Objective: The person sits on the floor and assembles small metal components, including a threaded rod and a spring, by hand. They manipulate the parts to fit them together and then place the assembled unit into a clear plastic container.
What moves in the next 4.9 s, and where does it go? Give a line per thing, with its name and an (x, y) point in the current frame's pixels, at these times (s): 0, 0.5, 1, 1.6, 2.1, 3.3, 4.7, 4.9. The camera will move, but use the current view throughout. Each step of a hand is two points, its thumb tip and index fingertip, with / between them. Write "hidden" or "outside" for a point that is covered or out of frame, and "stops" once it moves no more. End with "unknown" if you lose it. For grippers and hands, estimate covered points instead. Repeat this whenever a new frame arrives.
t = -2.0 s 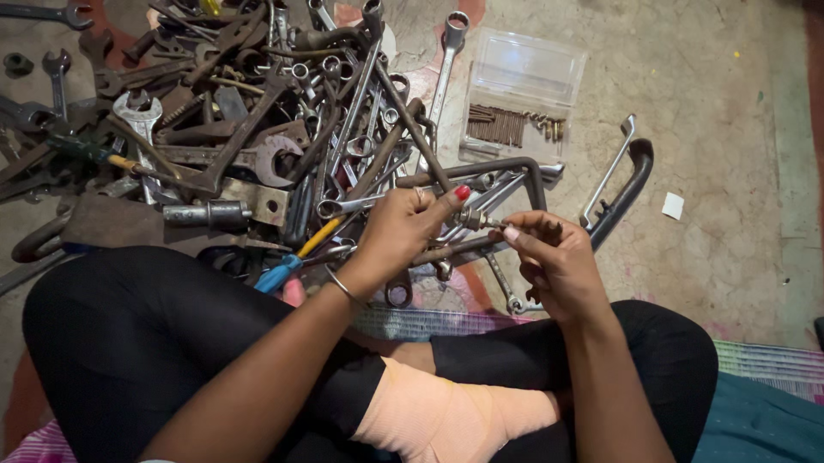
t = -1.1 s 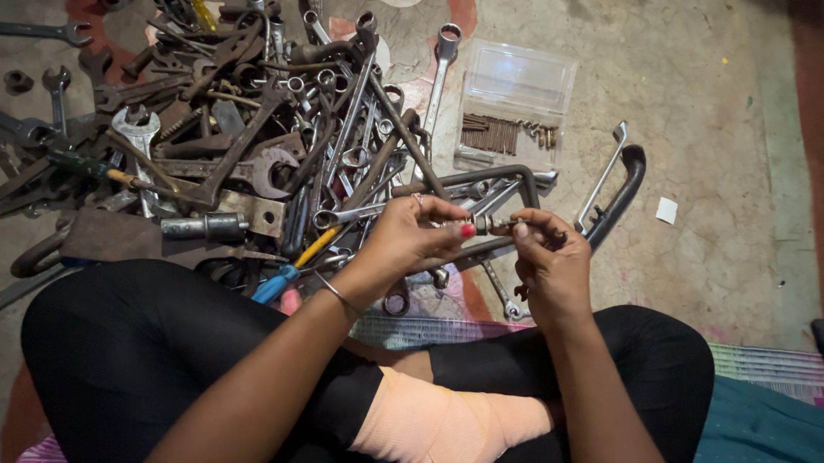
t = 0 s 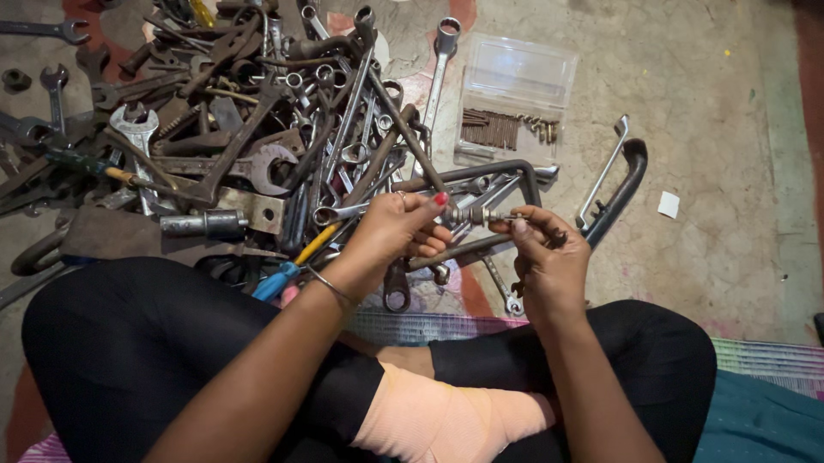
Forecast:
threaded metal rod with nuts: (475, 215) (475, 221) (470, 220) (469, 219) (461, 222) (457, 220) (452, 224) (449, 221)
small rusty spanner: (519, 284) (520, 281) (515, 285) (515, 285) (538, 245) hidden (535, 241) (539, 243)
left hand: (444, 201)/(445, 219) (445, 204)/(432, 247) (442, 203)/(444, 234) (447, 209)/(456, 215) (439, 209)/(453, 215) (438, 206)/(446, 215) (430, 199)/(420, 239) (423, 197)/(413, 236)
right hand: (519, 220)/(516, 212) (517, 219)/(516, 209) (510, 221)/(507, 214) (506, 224)/(507, 213) (502, 233)/(504, 226) (503, 218)/(495, 224) (496, 232)/(497, 219) (501, 231)/(508, 203)

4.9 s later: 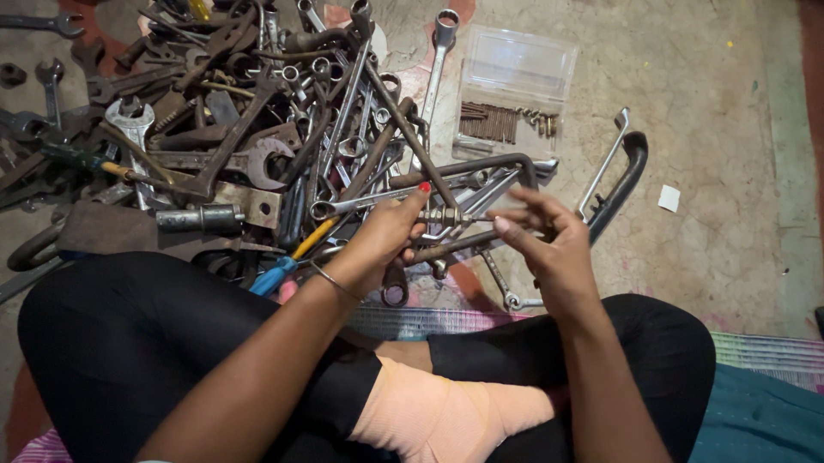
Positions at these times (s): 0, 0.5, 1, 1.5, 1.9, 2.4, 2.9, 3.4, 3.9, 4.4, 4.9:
threaded metal rod with nuts: (449, 216) (448, 218) (450, 217) (449, 215) (452, 216) (451, 213) (450, 211) (450, 211) (448, 209) (465, 222) (468, 215)
small rusty spanner: (541, 238) (531, 238) (533, 238) (534, 236) (546, 236) (541, 238) (537, 235) (527, 244) (518, 253) (509, 262) hidden
left hand: (423, 191)/(413, 231) (421, 186)/(414, 232) (422, 187)/(414, 232) (422, 186)/(413, 231) (426, 186)/(414, 230) (423, 184)/(414, 231) (423, 186)/(419, 223) (422, 186)/(414, 229) (442, 203)/(431, 225) (459, 236)/(470, 199) (467, 225)/(480, 216)
right hand: (502, 226)/(509, 197) (493, 221)/(485, 229) (491, 232)/(494, 213) (496, 224)/(490, 222) (510, 223)/(507, 210) (500, 221)/(496, 207) (503, 221)/(505, 199) (559, 204)/(563, 195) (551, 233)/(553, 211) (502, 211)/(486, 192) (489, 227)/(485, 204)

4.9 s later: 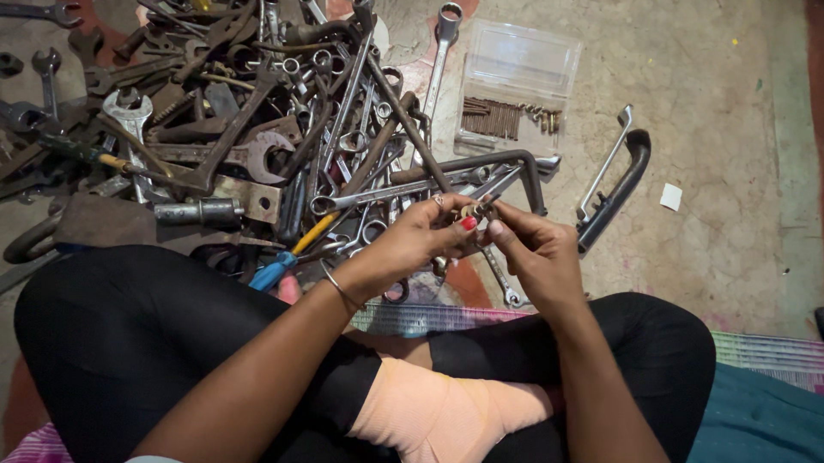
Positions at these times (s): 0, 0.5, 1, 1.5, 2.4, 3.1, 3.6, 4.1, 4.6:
threaded metal rod with nuts: (474, 213) (482, 220) (484, 226) (472, 243) (453, 258) (456, 240) (464, 242) stops
small rusty spanner: hidden hidden hidden hidden (486, 256) (465, 280) stops
left hand: (473, 223)/(486, 214) (475, 221)/(494, 216) (485, 227)/(498, 223) (470, 216)/(479, 263) (461, 233)/(464, 275) (467, 214)/(471, 249) (460, 222)/(455, 254) (469, 217)/(450, 258) (462, 213)/(449, 256)
right hand: (494, 226)/(491, 203) (489, 232)/(490, 201) (497, 235)/(506, 229) (506, 245)/(511, 238) (572, 181)/(522, 189) (498, 217)/(479, 226) (480, 231)/(478, 232) (478, 239)/(479, 224) (479, 233)/(481, 212)

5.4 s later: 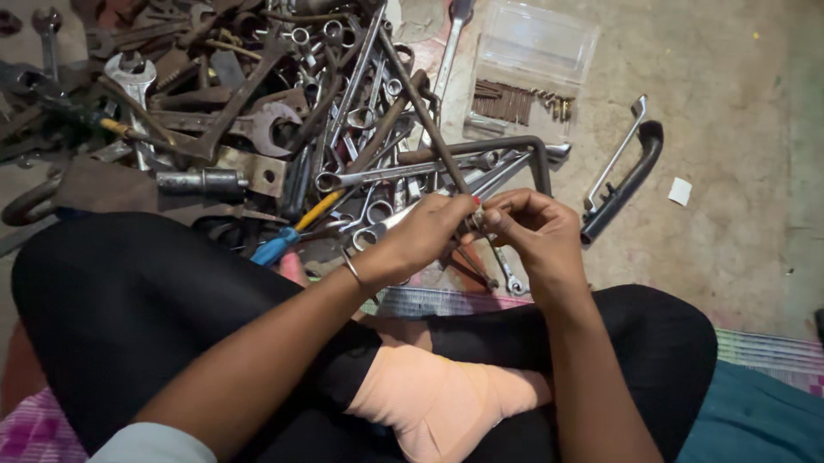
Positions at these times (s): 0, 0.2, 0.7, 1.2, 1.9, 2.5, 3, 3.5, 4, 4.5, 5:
threaded metal rod with nuts: (475, 220) (461, 217) (465, 219) (459, 218) (459, 220) (461, 224) (467, 216) (482, 195) (474, 193) (483, 188) (489, 202)
left hand: (473, 198)/(466, 238) (461, 195)/(450, 236) (467, 197)/(448, 238) (465, 195)/(446, 237) (464, 197)/(444, 239) (464, 206)/(452, 245) (454, 183)/(470, 215) (451, 197)/(463, 181) (451, 174)/(451, 170) (449, 182)/(458, 171) (459, 194)/(458, 191)
right hand: (492, 215)/(492, 210) (494, 203)/(501, 198) (497, 204)/(502, 188) (500, 208)/(520, 160) (503, 195)/(522, 173) (484, 217)/(479, 205) (503, 199)/(499, 204) (525, 197)/(516, 206) (510, 207)/(506, 215) (524, 198)/(514, 211) (530, 202)/(521, 218)

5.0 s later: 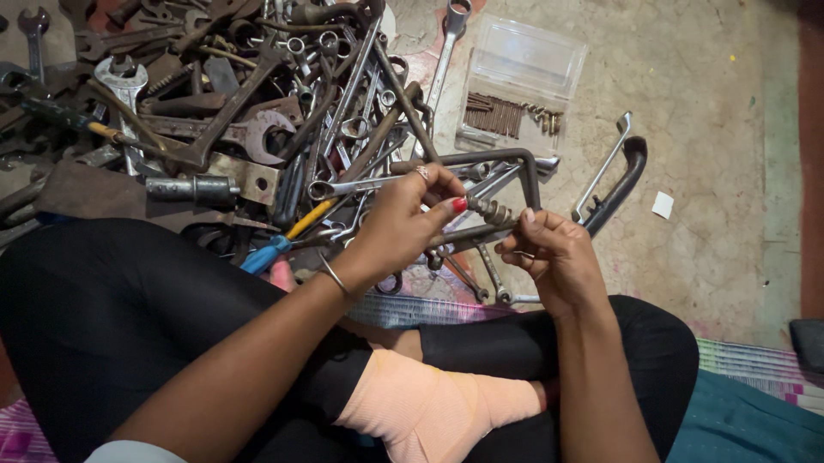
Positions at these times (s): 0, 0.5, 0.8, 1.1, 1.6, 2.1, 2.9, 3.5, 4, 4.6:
threaded metal rod with nuts: (491, 211) (475, 236) (474, 239) (474, 234) (474, 232) (467, 235) (468, 240) stops
left hand: (461, 203)/(460, 200) (487, 223)/(474, 203) (489, 223)/(480, 247) (477, 204)/(464, 255) (471, 199)/(458, 248) (472, 202)/(455, 249) (476, 207)/(459, 252) (471, 211)/(454, 259) (476, 214)/(459, 258) (477, 217)/(459, 261)
right hand: (530, 212)/(521, 227) (494, 230)/(486, 241) (491, 225)/(483, 245) (487, 232)/(480, 238) (486, 225)/(493, 228) (477, 234)/(484, 227) (479, 238)/(482, 229) (479, 238)/(484, 233) (484, 240)/(489, 239) (484, 239)/(493, 236)

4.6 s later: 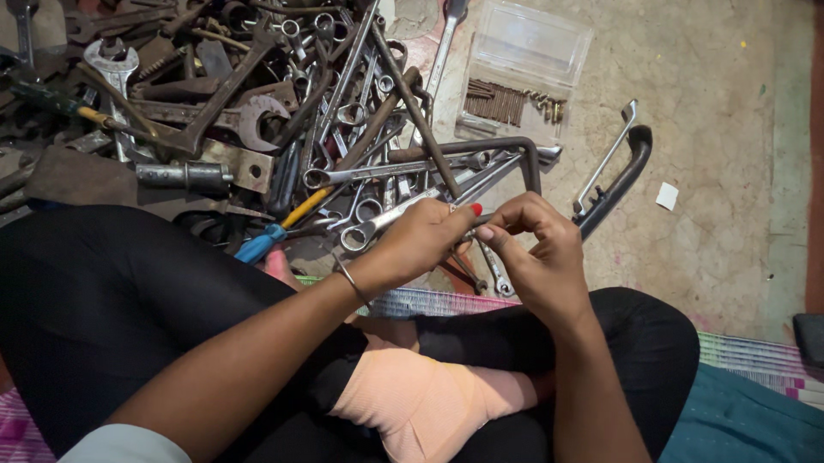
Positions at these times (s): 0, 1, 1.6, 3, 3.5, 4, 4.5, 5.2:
left hand: (475, 209)/(457, 254) (474, 215)/(449, 249) (466, 216)/(447, 247) (476, 220)/(444, 248) (469, 223)/(446, 250) (469, 225)/(444, 250) (463, 217)/(443, 245) (465, 228)/(445, 253)
right hand: (482, 232)/(491, 229) (473, 234)/(477, 221) (472, 241)/(477, 219) (470, 237)/(479, 229) (470, 247)/(482, 225) (473, 236)/(477, 225) (473, 245)/(483, 225) (475, 237)/(482, 223)

